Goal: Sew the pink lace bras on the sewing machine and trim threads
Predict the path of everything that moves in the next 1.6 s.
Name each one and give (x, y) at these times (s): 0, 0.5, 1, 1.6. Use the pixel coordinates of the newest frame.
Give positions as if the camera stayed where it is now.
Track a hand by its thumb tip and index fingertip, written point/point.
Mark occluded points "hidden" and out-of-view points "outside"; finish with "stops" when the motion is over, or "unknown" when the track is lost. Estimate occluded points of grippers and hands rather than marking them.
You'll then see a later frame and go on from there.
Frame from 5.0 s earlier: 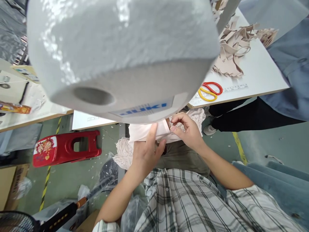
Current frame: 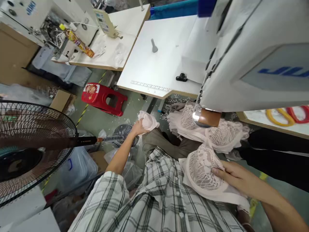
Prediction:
pink lace bra: (208, 174) (201, 174) (199, 172) (234, 194)
stack of pink lace bras: (148, 122) (144, 127) (148, 128) (162, 130)
left hand: (149, 132)/(142, 118) (151, 131)/(144, 125) (158, 136)/(155, 127) (236, 156)/(227, 159)
right hand: (209, 168)/(219, 177) (199, 172)/(204, 177) (196, 168)/(199, 173) (267, 198)/(247, 195)

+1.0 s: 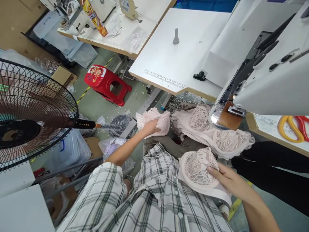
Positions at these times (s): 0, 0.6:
pink lace bra: (202, 173) (239, 198)
stack of pink lace bras: (154, 122) (178, 124)
left hand: (162, 131)/(160, 123) (253, 162)/(237, 164)
right hand: (205, 167)/(204, 173) (289, 206)/(260, 200)

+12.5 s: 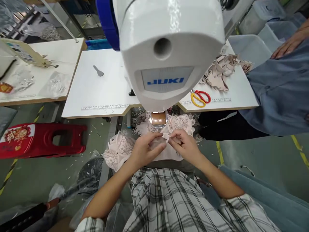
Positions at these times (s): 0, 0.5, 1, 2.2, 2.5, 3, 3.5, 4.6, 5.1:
pink lace bra: (165, 147) (167, 148) (163, 149) (161, 151) (160, 150) (160, 149) (167, 144) (170, 143) (167, 134)
left hand: (164, 142)/(163, 136) (165, 140)/(163, 144) (157, 140)/(160, 139) (159, 139)/(157, 141) (157, 137)/(156, 138) (157, 136)/(156, 136) (158, 134)/(159, 137) (163, 134)/(160, 141) (148, 126)/(158, 122)
right hand: (168, 139)/(170, 138) (166, 142)/(165, 142) (169, 137)/(167, 139) (160, 143)/(156, 146) (159, 142)/(155, 144) (160, 141)/(156, 143) (168, 129)/(165, 131) (166, 136)/(164, 138) (163, 117)/(169, 123)

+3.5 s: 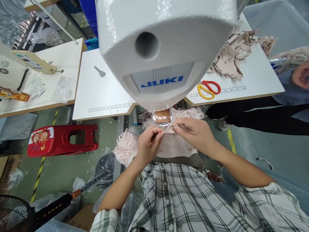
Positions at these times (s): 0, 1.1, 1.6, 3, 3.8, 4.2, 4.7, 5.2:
pink lace bra: (173, 143) (176, 143) (172, 134) (176, 128) (178, 127) (177, 128) (173, 127) (151, 159)
left hand: (163, 133)/(164, 136) (167, 133)/(165, 140) (152, 126)/(162, 121) (159, 122)/(161, 118) (158, 122)/(162, 118) (154, 124)/(160, 120) (151, 122)/(152, 120) (137, 136)/(138, 145)
right hand: (173, 128)/(170, 130) (171, 136)/(169, 138) (167, 115)/(174, 121) unknown

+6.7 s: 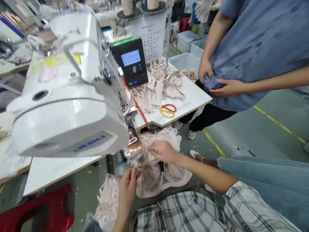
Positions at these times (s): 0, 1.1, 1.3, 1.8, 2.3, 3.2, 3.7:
pink lace bra: (162, 177) (145, 188) (141, 192) (142, 189) (143, 185) (156, 184) (148, 189)
red and yellow scissors: (166, 110) (157, 187) (147, 187) (147, 180) (144, 180) (166, 126) (158, 116)
left hand: (137, 166)/(139, 175) (126, 172)/(130, 174) (124, 176)/(130, 178) (126, 172)/(129, 181) (129, 169)/(133, 175) (122, 174)/(127, 171) (144, 173)/(142, 179)

